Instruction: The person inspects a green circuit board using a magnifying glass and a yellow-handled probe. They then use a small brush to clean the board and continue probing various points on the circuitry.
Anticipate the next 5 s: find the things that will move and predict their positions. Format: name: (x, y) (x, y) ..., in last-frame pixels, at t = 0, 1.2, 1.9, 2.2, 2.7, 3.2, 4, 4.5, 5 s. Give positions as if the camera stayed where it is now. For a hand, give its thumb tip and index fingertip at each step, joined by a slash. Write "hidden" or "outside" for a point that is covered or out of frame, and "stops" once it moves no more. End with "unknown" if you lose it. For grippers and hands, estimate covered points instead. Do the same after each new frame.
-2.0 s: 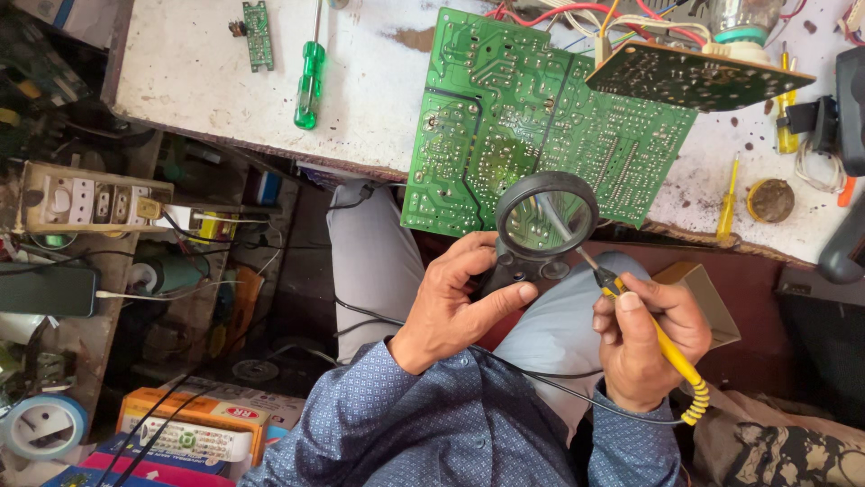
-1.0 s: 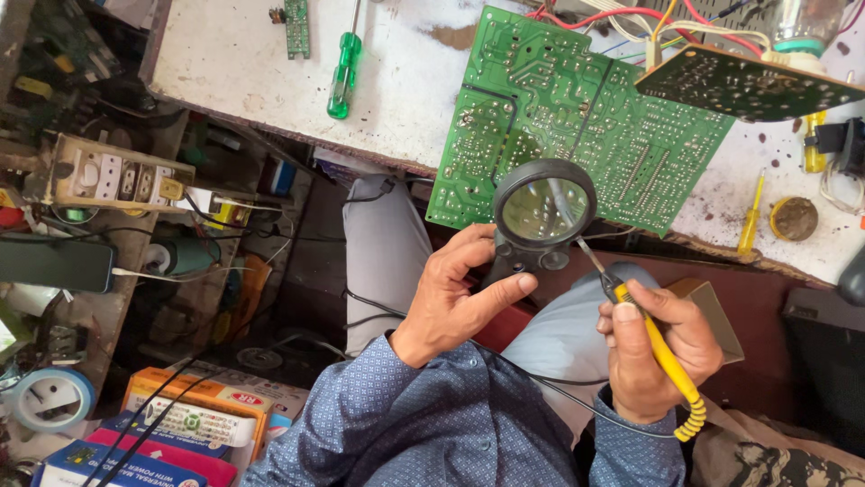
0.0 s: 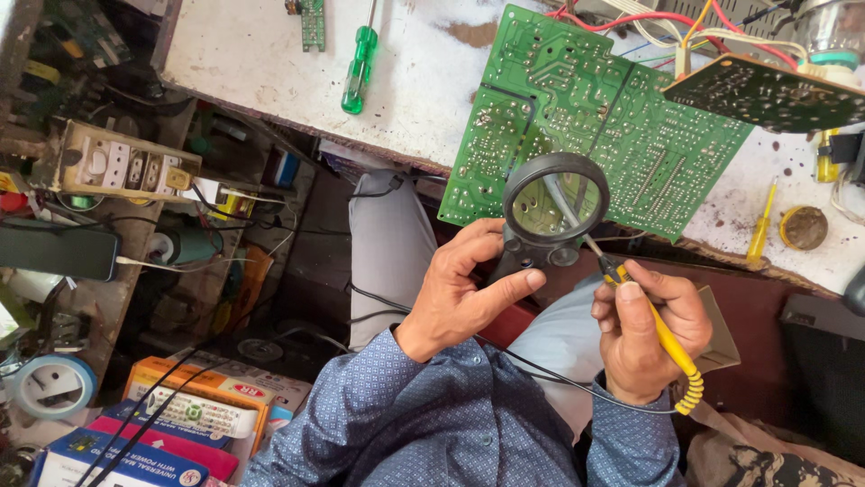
black magnifying glass: (546, 233) (547, 233) (547, 234) (528, 230) (521, 227) (525, 226) (543, 235) stops
yellow soldering iron: (638, 300) (636, 296) (653, 297) (750, 322) (789, 341) (859, 348) (653, 300) (633, 292) (633, 292)
right hand: (631, 287)/(635, 273) (625, 285)/(629, 273) (662, 296)/(657, 280) (784, 336)/(756, 332) (829, 355)/(796, 339) outside (667, 299)/(658, 282) (632, 286)/(633, 269) (631, 285)/(632, 270)

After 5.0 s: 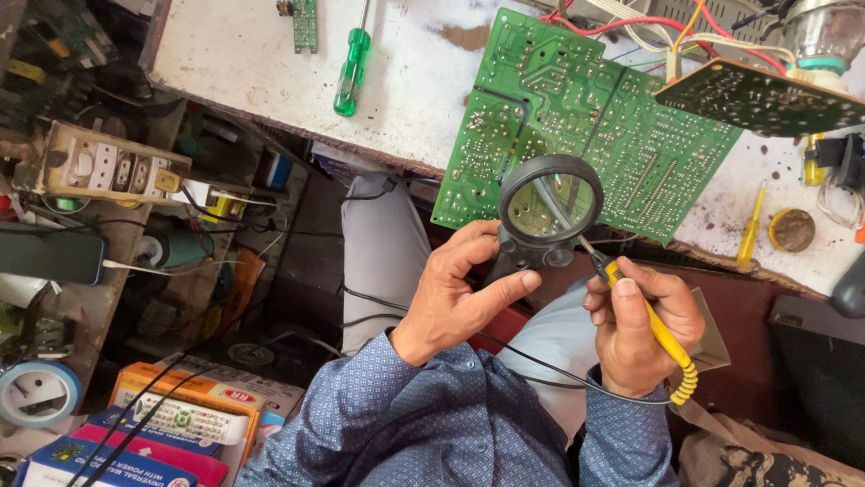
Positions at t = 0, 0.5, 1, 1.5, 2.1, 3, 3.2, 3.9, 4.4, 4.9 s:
black magnifying glass: (541, 234) (536, 232) (506, 220) (496, 212) (498, 193) (510, 186) (520, 188) (559, 185) (578, 193) (600, 200)
yellow soldering iron: (629, 291) (639, 292) (625, 284) (621, 277) (619, 265) (632, 261) (645, 266) (728, 313) (735, 321) (741, 327)
left hand: (532, 283)/(523, 259) (528, 282)/(517, 257) (505, 270)/(493, 249) (498, 260)/(485, 242) (499, 245)/(492, 223) (511, 237)/(502, 217) (519, 239)/(498, 226) (556, 236)/(526, 236) (575, 241)/(529, 240) (594, 251)/(573, 233)
right hand: (626, 284)/(627, 269) (644, 285)/(641, 270) (635, 277)/(628, 261) (634, 267)/(624, 252) (632, 261)/(624, 245) (650, 265)/(638, 254) (667, 271)/(655, 262) (758, 320)/(735, 313) (763, 335)/(742, 326) (769, 341)/(747, 333)

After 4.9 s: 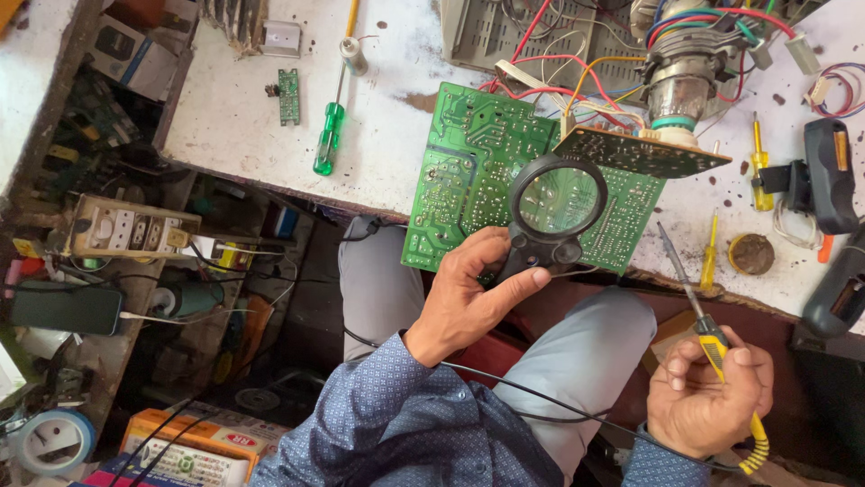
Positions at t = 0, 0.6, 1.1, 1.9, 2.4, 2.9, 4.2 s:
black magnifying glass: (546, 233) (570, 242) (586, 258) (609, 275) stops
yellow soldering iron: (712, 346) (722, 355) (728, 361) (700, 350) (695, 334) (697, 317) (707, 311)
left hand: (543, 279)/(527, 264) (565, 288)/(540, 275) (578, 304)/(545, 295) (598, 321)/(569, 300) (601, 318)/(581, 293) (598, 317)/(576, 292) (595, 317)/(570, 296)
right hand: (740, 359)/(719, 352) (750, 367)/(730, 359) (755, 373)/(735, 364) (732, 353)/(708, 341) (725, 327)/(708, 318) (722, 310)/(706, 303) (731, 300)/(712, 294)

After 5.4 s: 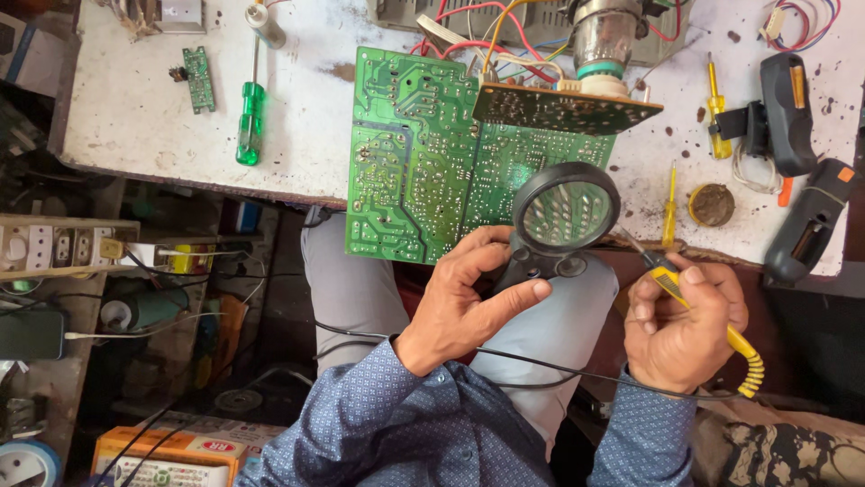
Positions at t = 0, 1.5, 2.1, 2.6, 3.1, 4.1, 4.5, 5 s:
black magnifying glass: (553, 245) (577, 269) (573, 282) (580, 275) (587, 271) (465, 350) (450, 344) (320, 315)
yellow soldering iron: (672, 285) (695, 311) (695, 330) (693, 332) (696, 332) (700, 303) (669, 301) (568, 339)
left hand: (544, 293)/(525, 270) (565, 320)/(551, 295) (561, 327)/(539, 308) (567, 321)/(542, 301) (572, 315)/(542, 301) (453, 385)/(448, 369) (440, 375)/(415, 372) (317, 352)/(317, 345)
right hand: (696, 272)/(680, 267) (722, 308)/(704, 305) (722, 327)/(701, 320) (719, 331)/(700, 324) (721, 330)/(704, 324) (734, 308)/(705, 320) (695, 305)/(679, 287) (597, 338)/(592, 316)

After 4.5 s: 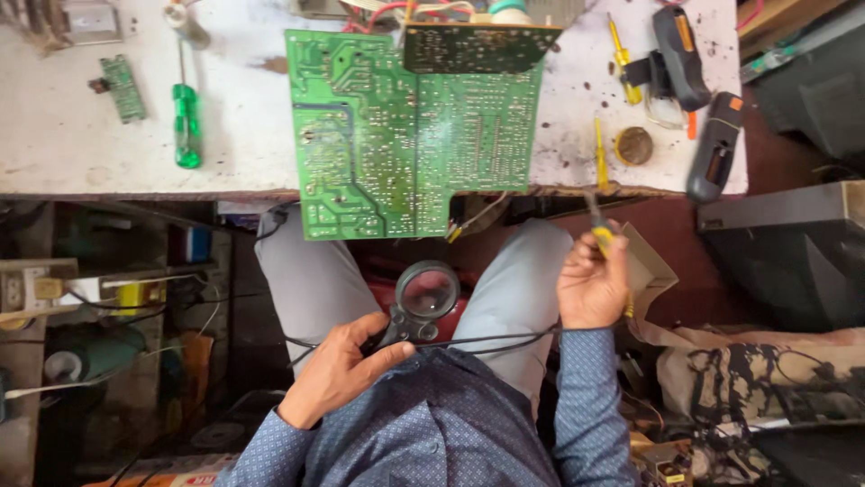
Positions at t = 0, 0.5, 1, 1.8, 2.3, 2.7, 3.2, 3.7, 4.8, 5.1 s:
black magnifying glass: (415, 315) (288, 309) (46, 369) (65, 366) (170, 272) (226, 159) (236, 121) (239, 130) stops
yellow soldering iron: (604, 241) (527, 276) (11, 164) outside (12, 110) stops
small thin yellow screwdriver: (600, 153) (600, 153) (600, 153) (600, 153) (600, 153) (600, 153) (617, 151) (441, 280) (752, 188) (721, 124)
left hand: (410, 347)/(386, 352) (282, 350)/(280, 344) (69, 372)/(77, 362) (84, 378)/(97, 375) (208, 293)/(208, 298) (247, 181)/(230, 171) (252, 153)/(219, 141) (400, 268)/(399, 261) (237, 248)/(260, 289) (201, 267)/(260, 319)
right hand: (626, 242)/(611, 230) (545, 277)/(539, 259) (8, 241)/outside (13, 157)/outside (473, 253)/(472, 244) (642, 181)/(648, 170) (611, 166)/(624, 163) (463, 295)/(467, 274) (758, 147)/(718, 170) (696, 130)/(706, 127)

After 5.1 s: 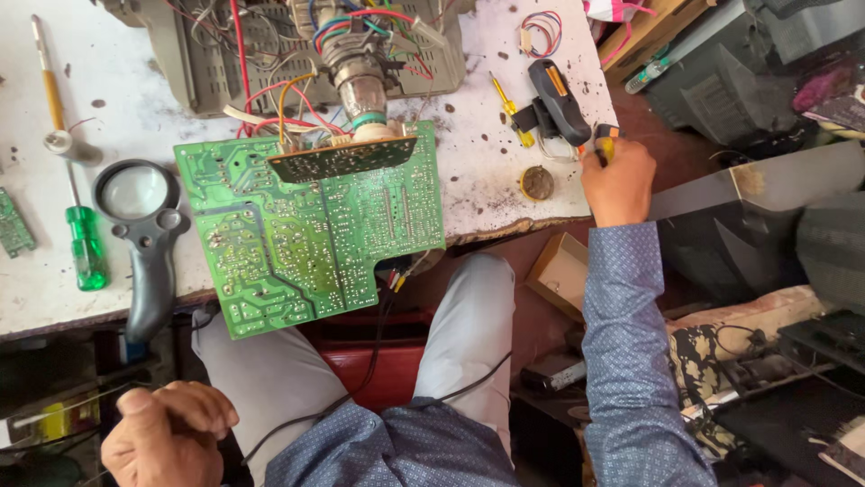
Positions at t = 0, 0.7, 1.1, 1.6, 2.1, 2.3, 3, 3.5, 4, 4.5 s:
small thin yellow screwdriver: (605, 146) (690, 181) (443, 354) (405, 280) (393, 274) (396, 259) (375, 269) (381, 271) (373, 270) (510, 133)
orange toothbrush: (582, 152) (630, 118) (336, 362) (333, 250) (326, 245) (329, 228) (308, 241) (312, 244) (312, 247) (471, 124)
left hand: (120, 402)/(198, 436) (232, 371)/(261, 390) (317, 348)/(325, 340) (348, 346)/(359, 352) (324, 312)/(345, 311) (323, 312)/(344, 313) (317, 309)/(337, 306) (317, 308)/(336, 305) (315, 308)/(335, 306) (311, 311)/(333, 310)
right hand: (587, 154)/(595, 150) (631, 165)/(646, 178) (411, 375)/(407, 365) (368, 264)/(371, 254) (359, 254)/(374, 262) (356, 241)/(368, 242) (345, 255)/(354, 251) (353, 259)/(358, 249) (346, 256)/(359, 253) (488, 136)/(489, 134)

